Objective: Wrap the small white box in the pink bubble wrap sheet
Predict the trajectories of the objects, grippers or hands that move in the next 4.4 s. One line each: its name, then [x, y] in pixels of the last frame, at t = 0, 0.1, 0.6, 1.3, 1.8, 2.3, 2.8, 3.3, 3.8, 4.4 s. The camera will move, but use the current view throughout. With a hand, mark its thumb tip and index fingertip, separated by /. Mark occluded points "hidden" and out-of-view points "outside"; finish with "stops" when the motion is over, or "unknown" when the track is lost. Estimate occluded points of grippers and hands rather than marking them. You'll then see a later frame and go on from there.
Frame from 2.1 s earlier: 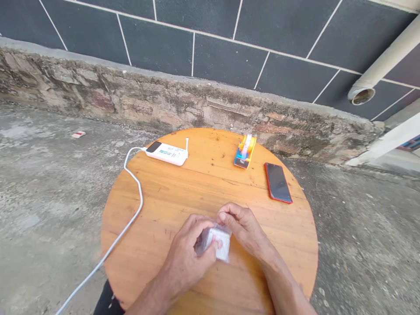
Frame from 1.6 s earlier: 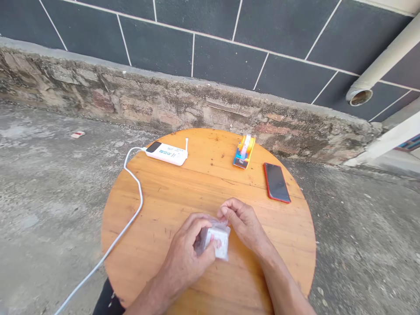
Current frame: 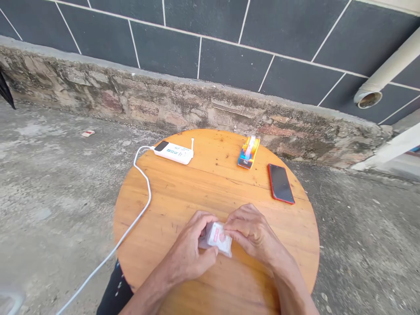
right hand: [226, 230]/[223, 235] [226, 231]/[224, 235] [232, 232]/[223, 233] [241, 231]/[235, 215] [231, 249]/[230, 219] [233, 247]/[237, 216] [229, 246]/[232, 217] [229, 248]/[237, 216] [228, 248]/[232, 220] [227, 250]/[231, 219]

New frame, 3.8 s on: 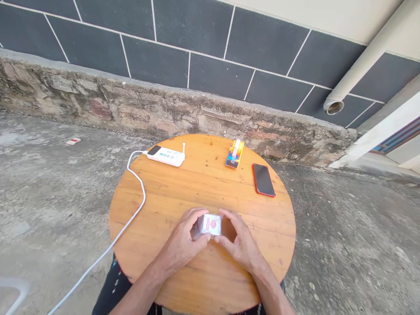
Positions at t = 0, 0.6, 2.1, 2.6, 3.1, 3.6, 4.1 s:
right hand: [217, 236]/[220, 212] [217, 238]/[219, 211] [216, 238]/[219, 211] [216, 237]/[219, 212] [225, 229]/[222, 216] [222, 225]/[217, 221] [222, 220]/[216, 223]

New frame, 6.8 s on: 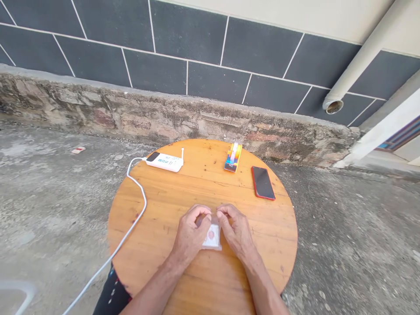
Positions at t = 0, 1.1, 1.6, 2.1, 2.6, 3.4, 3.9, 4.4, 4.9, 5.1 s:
left hand: [209, 216]/[212, 217] [211, 216]/[211, 221] [212, 217]/[212, 221] [212, 219]/[212, 222] [212, 219]/[213, 223] [212, 221]/[212, 225] stops
right hand: [221, 213]/[217, 215] [219, 216]/[216, 219] [218, 217]/[215, 219] [219, 217]/[216, 222] [219, 217]/[217, 223] [219, 218]/[219, 227] stops

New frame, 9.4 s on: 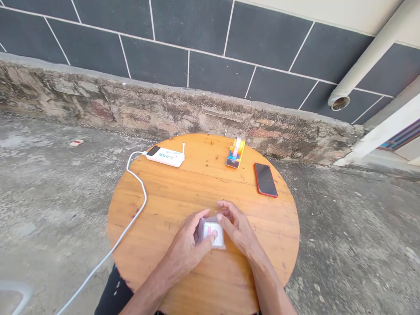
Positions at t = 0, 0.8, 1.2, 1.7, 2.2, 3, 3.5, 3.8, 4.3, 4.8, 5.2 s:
left hand: [211, 233]/[209, 212] [213, 230]/[215, 219] [213, 230]/[215, 219] [212, 231]/[215, 218] [213, 231]/[216, 217] [209, 240]/[216, 217] stops
right hand: [218, 215]/[216, 205] [215, 221]/[209, 228] [218, 235]/[207, 229] [228, 225]/[225, 209] [220, 241]/[221, 215] [223, 242]/[224, 215] [223, 235]/[215, 225] [220, 231]/[213, 223] [221, 222]/[215, 223] [226, 231]/[218, 229] [229, 229]/[226, 211]

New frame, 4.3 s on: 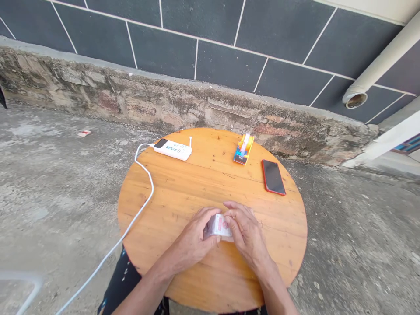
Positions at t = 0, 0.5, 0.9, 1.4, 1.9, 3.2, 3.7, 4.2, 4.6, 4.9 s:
small white box in pink bubble wrap: [220, 226] [222, 226] [223, 226] [223, 220] [224, 221] [223, 219] [226, 217] stops
left hand: [215, 235]/[225, 213] [214, 235]/[224, 213] [215, 235]/[225, 212] [215, 229]/[220, 204] [212, 231]/[209, 207] [216, 227]/[214, 203] [220, 225]/[219, 202] [211, 224]/[215, 211] [214, 222]/[219, 219] [210, 217]/[210, 203]
right hand: [230, 217]/[224, 218] [236, 227]/[227, 224] [237, 225]/[235, 207] [227, 230]/[229, 208] [237, 238]/[242, 214] [225, 233]/[236, 201] [229, 229]/[236, 202] [242, 234]/[241, 214] [238, 227]/[233, 213] [253, 226]/[253, 209]

